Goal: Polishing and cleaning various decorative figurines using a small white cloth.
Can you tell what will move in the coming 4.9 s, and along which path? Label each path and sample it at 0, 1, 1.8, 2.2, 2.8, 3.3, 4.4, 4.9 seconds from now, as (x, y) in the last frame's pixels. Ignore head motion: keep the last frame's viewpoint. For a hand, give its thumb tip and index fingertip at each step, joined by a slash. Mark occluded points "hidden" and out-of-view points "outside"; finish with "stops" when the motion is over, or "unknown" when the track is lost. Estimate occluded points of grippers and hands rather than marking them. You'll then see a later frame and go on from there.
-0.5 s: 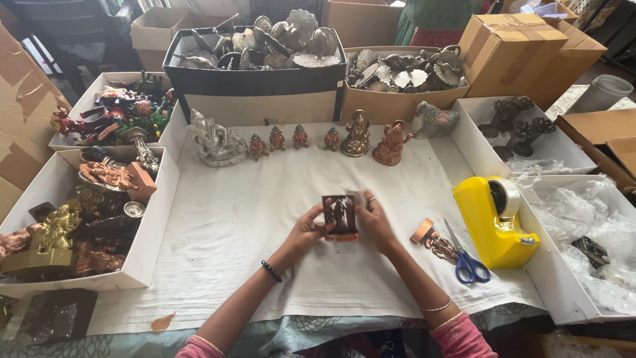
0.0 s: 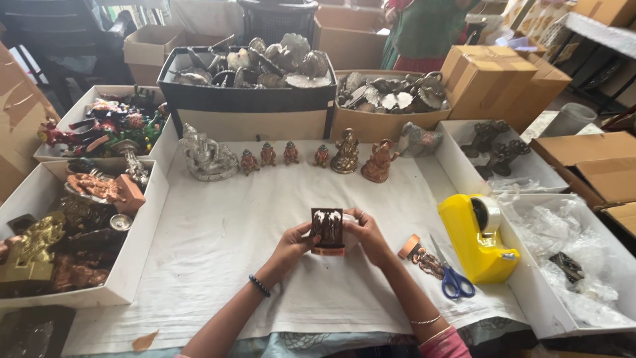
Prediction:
dark rectangular figurine with copper base: (327, 231) (327, 227) (323, 229) (319, 226) (317, 229) (320, 234) (331, 217) (327, 220)
small white cloth: (349, 229) (336, 236) (335, 233) (326, 237) (329, 229) (325, 233) (338, 225) (382, 208)
left hand: (320, 240)/(329, 226) (319, 240)/(325, 228) (330, 241)/(323, 222) (318, 231)/(314, 227) (317, 231)/(313, 225) (317, 234)/(315, 224) (326, 237)/(326, 237) (319, 231)/(322, 237)
right hand: (343, 222)/(339, 214) (336, 226)/(331, 228) (343, 217)/(328, 219) (335, 226)/(325, 217) (328, 234)/(339, 210) (328, 236)/(326, 234) (344, 219)/(339, 214) (386, 202)/(385, 201)

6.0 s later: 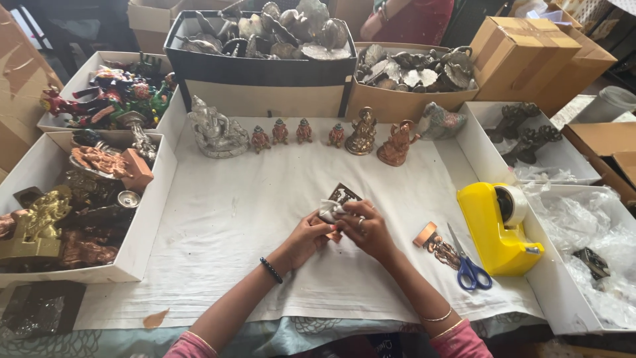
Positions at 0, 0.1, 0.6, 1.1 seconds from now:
left hand: (333, 227)/(338, 217) (328, 228)/(334, 218) (321, 211)/(336, 217) (324, 208)/(339, 218)

